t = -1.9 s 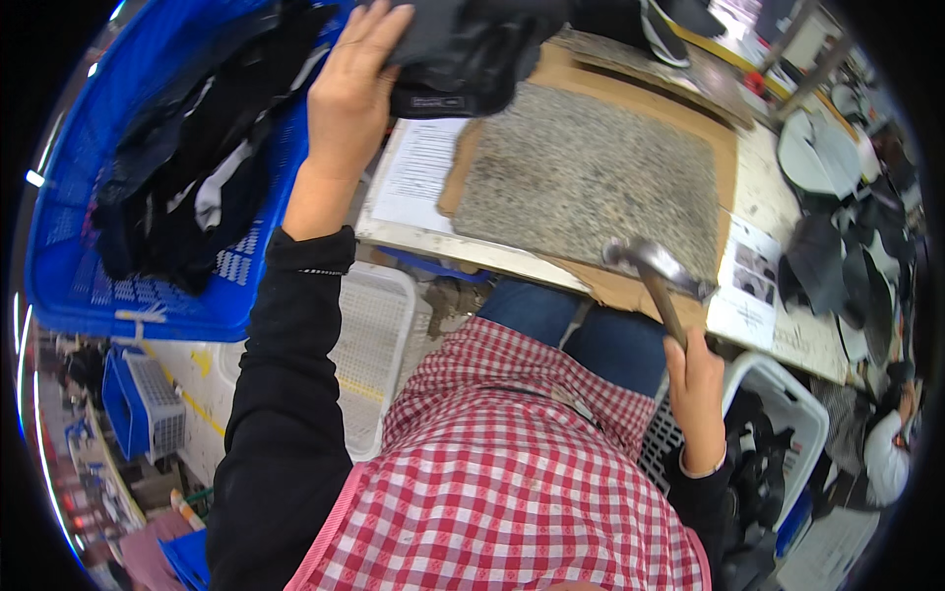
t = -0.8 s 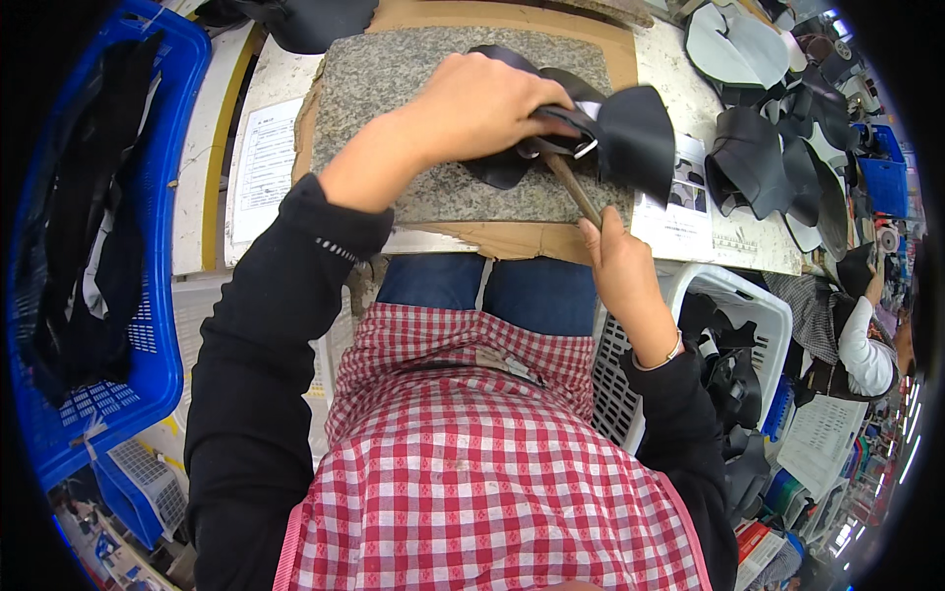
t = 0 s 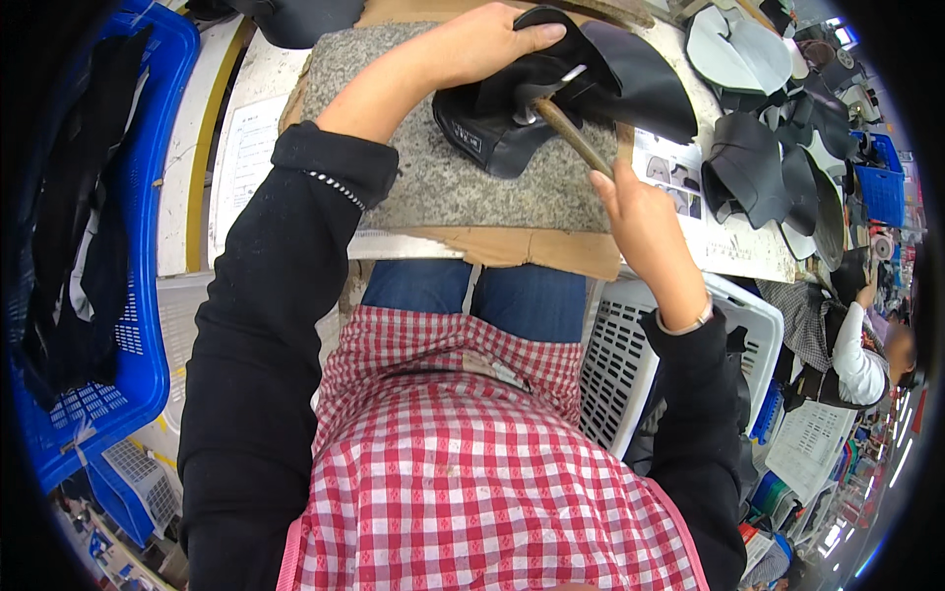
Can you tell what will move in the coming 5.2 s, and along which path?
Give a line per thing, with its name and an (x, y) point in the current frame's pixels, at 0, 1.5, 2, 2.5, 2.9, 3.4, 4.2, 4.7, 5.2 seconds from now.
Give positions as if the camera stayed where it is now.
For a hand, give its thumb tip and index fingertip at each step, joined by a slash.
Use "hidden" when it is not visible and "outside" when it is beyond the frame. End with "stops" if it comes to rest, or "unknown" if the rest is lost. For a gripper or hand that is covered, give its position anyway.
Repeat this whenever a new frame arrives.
wooden-handled hammer: (565, 130) (607, 194) (562, 160) (563, 159) (552, 136) (528, 144) (486, 269) (495, 296) (596, 204)
black leather shoe upper: hidden (403, 59) (473, 86) (472, 98) (474, 97) (474, 74) hidden hidden hidden
right hand: (590, 179)/(615, 186) (630, 276)/(639, 271) (577, 211)/(596, 224) (581, 207)/(599, 220) (578, 177)/(599, 191) (547, 214)/(558, 214) (502, 317)/(504, 333) (491, 353)/(486, 355) (575, 263)/(595, 228)

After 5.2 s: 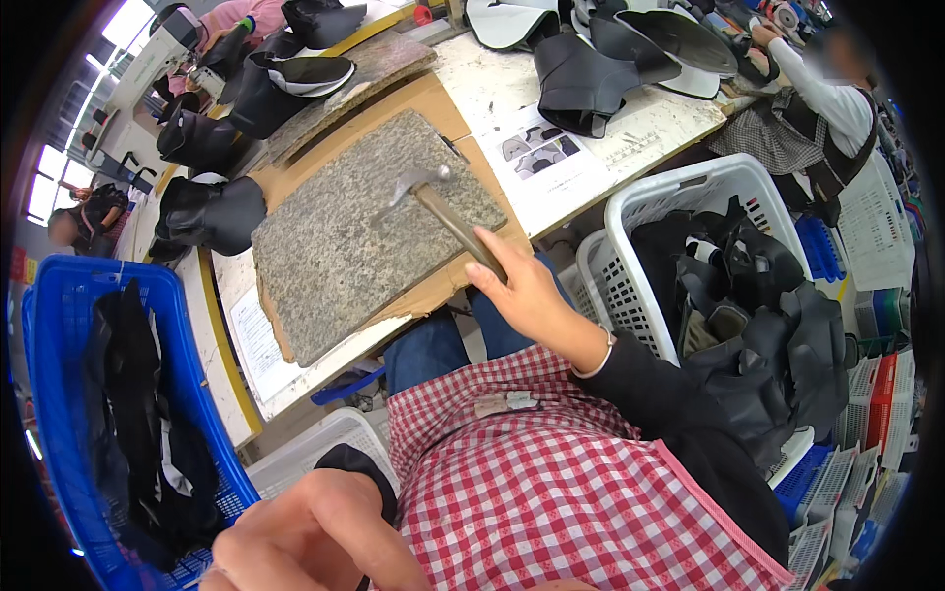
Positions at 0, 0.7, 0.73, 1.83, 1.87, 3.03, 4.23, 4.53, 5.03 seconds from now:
wooden-handled hammer: (449, 219) (478, 122) stops
black leather shoe upper: (579, 83) (582, 79) (581, 79) (261, 395) (260, 395) (344, 474) hidden hidden hidden
left hand: outside (410, 306)/(412, 298) (424, 309)/(425, 299) (319, 438)/(293, 415) (317, 439)/(291, 415) (371, 494)/(359, 482) (312, 439)/(311, 427) (239, 338)/(235, 330) (199, 245)/(209, 263)
right hand: (469, 267)/(479, 232) (581, 111)/(582, 118) (580, 102)/(581, 109) (380, 438)/(362, 410) (381, 431)/(359, 387) (425, 469)/(418, 468) (422, 381)/(405, 377) (525, 180)/(523, 158) (519, 169)/(519, 144)

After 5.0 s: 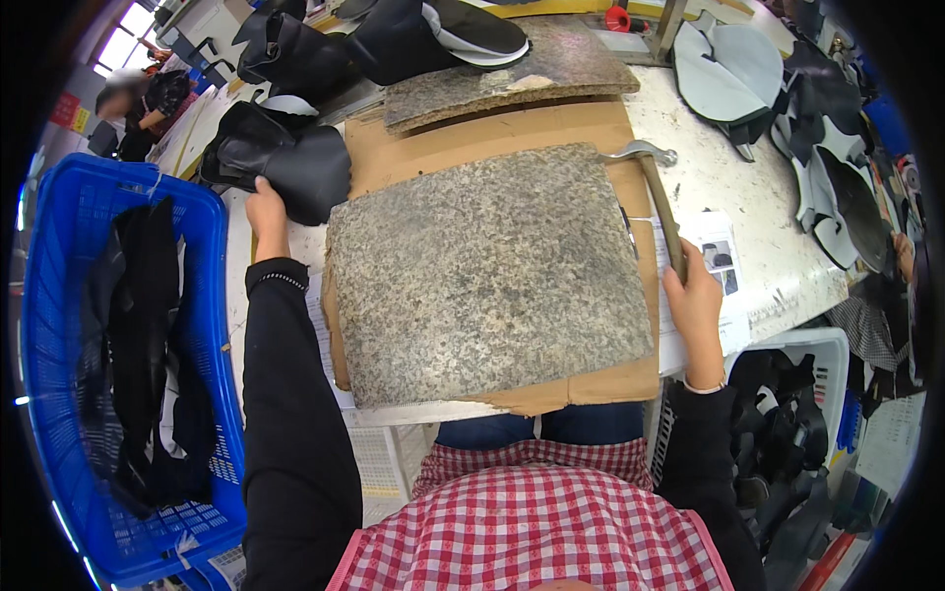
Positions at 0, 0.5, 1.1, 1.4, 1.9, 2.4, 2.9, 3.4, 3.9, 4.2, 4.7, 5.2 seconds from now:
ballpoint pen: hidden hidden hidden hidden (730, 332) (698, 322) (647, 305) (649, 230) (542, 306) (526, 331) (521, 333) (561, 323)
black leather shoe upper: (288, 160) (306, 47) hidden hidden hidden hidden hidden hidden hidden hidden hidden hidden
black shoe upper with olive lining: hidden hidden hidden hidden (134, 257) (402, 244) (515, 299) (418, 269) (419, 279) (419, 276) (427, 284) (390, 288)
left hand: (262, 174)/(267, 195) (266, 29)/(249, 41) (163, 349)/(155, 338) (128, 321)/(109, 306) (96, 259)/(100, 264) (414, 342)/(396, 314) (394, 354)/(391, 337) (467, 348)/(461, 316) (467, 339)/(449, 311) (459, 306)/(448, 291) (462, 309)/(450, 292) (477, 358)/(456, 318)
right hand: (669, 271)/(681, 242) (674, 269)/(688, 245) (647, 195)/(654, 175) (635, 173)/(642, 184) (728, 324)/(724, 322) (448, 272)/(452, 240) (605, 278)/(583, 242) (656, 213)/(598, 187) (509, 292)/(504, 283) (479, 329)/(495, 324) (472, 333)/(494, 331) (516, 314)/(532, 323)

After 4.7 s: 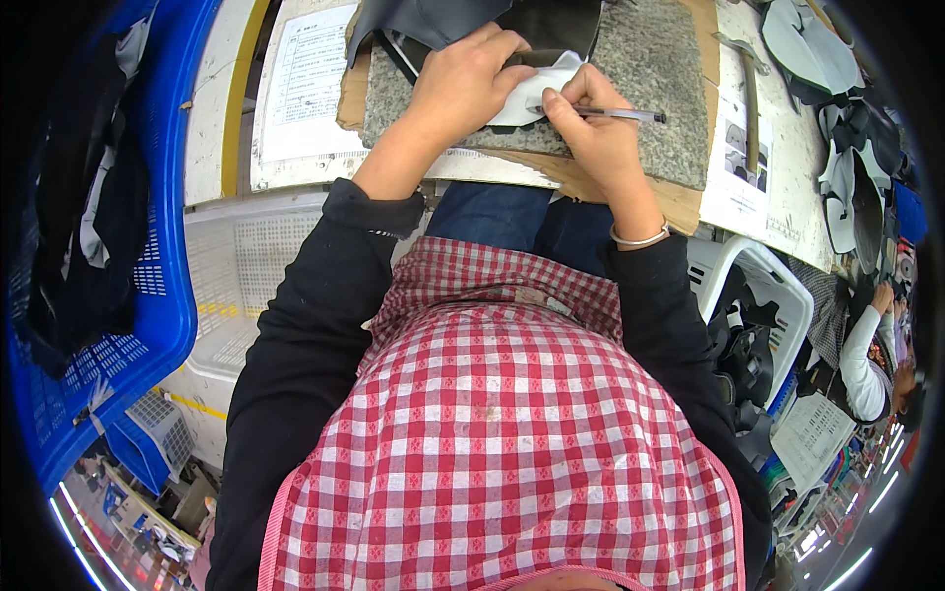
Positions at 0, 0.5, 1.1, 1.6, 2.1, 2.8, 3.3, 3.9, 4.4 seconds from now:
ballpoint pen: (598, 112) (644, 118) (633, 128) (629, 120) (621, 117) (622, 136) (685, 99) (705, 190) (646, 136)
black shoe upper with olive lining: (495, 37) (485, 2) (692, 6) (722, 53) stops
black shoe upper with olive lining: hidden hidden hidden (73, 133) (75, 116) outside outside (571, 47) (571, 55)
left hand: (530, 71)/(522, 51) (556, 112)/(562, 53) outside (75, 168)/(62, 158) unknown
right hand: (542, 94)/(562, 102) (600, 91)/(611, 108) (585, 107)/(604, 121) (583, 96)/(597, 109) (573, 91)/(589, 107) (528, 153)/(587, 33) (668, 78)/(675, 67) (678, 118)/(668, 101) (601, 109)/(618, 128)

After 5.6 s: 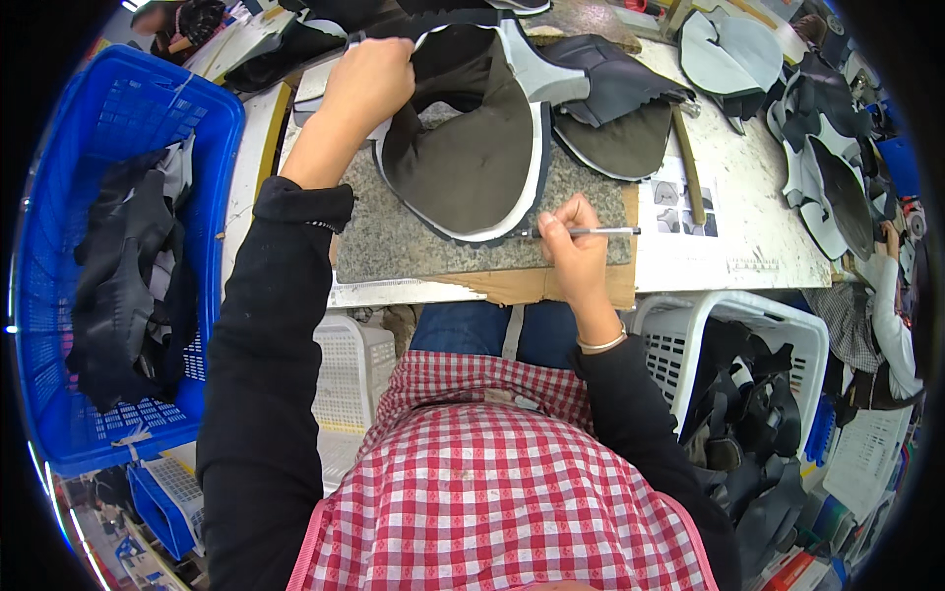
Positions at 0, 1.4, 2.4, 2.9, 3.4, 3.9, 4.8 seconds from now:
ballpoint pen: (583, 232) (601, 216) (521, 217) (518, 218) (540, 214) (551, 222) (551, 219)
black shoe upper with olive lining: (465, 140) (599, 18) hidden hidden hidden hidden hidden
black shoe upper with olive lining: hidden (125, 250) (425, 149) (436, 161) (429, 157) (476, 73) (599, 72)
left hand: (415, 54)/(409, 33) (60, 286)/(64, 276) (467, 181)/(452, 169) (471, 180)/(457, 168) (463, 175)/(442, 153) outside (86, 248)/(83, 235)
right hand: (543, 218)/(555, 233) (575, 190)/(571, 203) (469, 210)/(484, 218) (470, 209)/(491, 218) (494, 206)/(510, 222) (503, 213)/(522, 226) (513, 206)/(518, 214)

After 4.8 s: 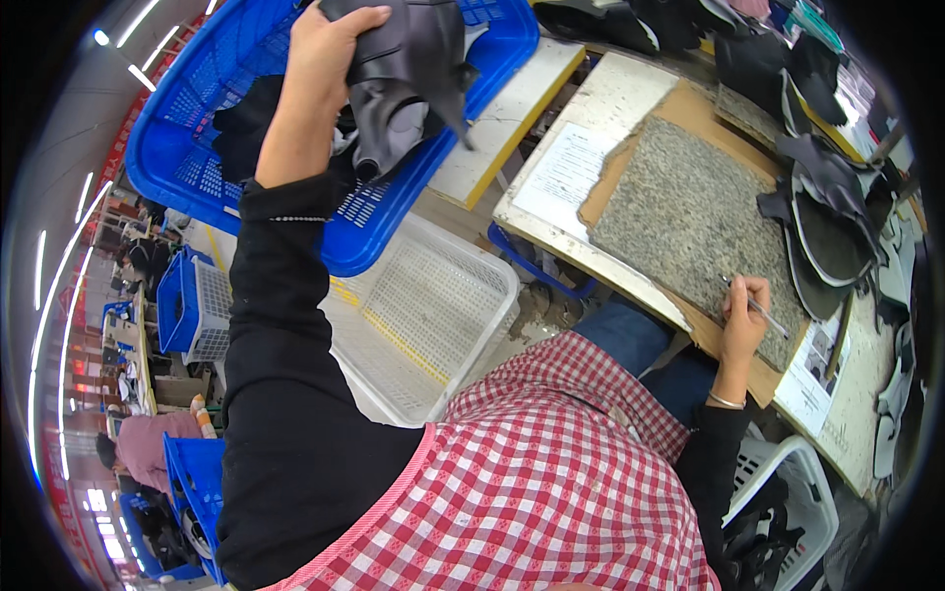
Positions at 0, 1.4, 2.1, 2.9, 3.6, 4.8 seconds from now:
ballpoint pen: (756, 306) (745, 279) (739, 288) (753, 296) (783, 317) (747, 292)
black shoe upper with olive lining: (406, 66) (669, 191) (692, 178) (820, 236) stops
black shoe upper with olive lining: hidden hidden hidden (421, 97) (674, 167) (694, 202)
left hand: (384, 16)/(383, 5) (700, 228)/(690, 217) (652, 127)/(647, 104) (449, 120)/(425, 91) (685, 180)/(706, 136) (713, 251)/(706, 222)
right hand: (739, 278)/(736, 286) (719, 252)/(725, 266) (721, 262)/(724, 274) (732, 270)/(736, 286) (787, 272)/(775, 258) (722, 263)/(728, 277)

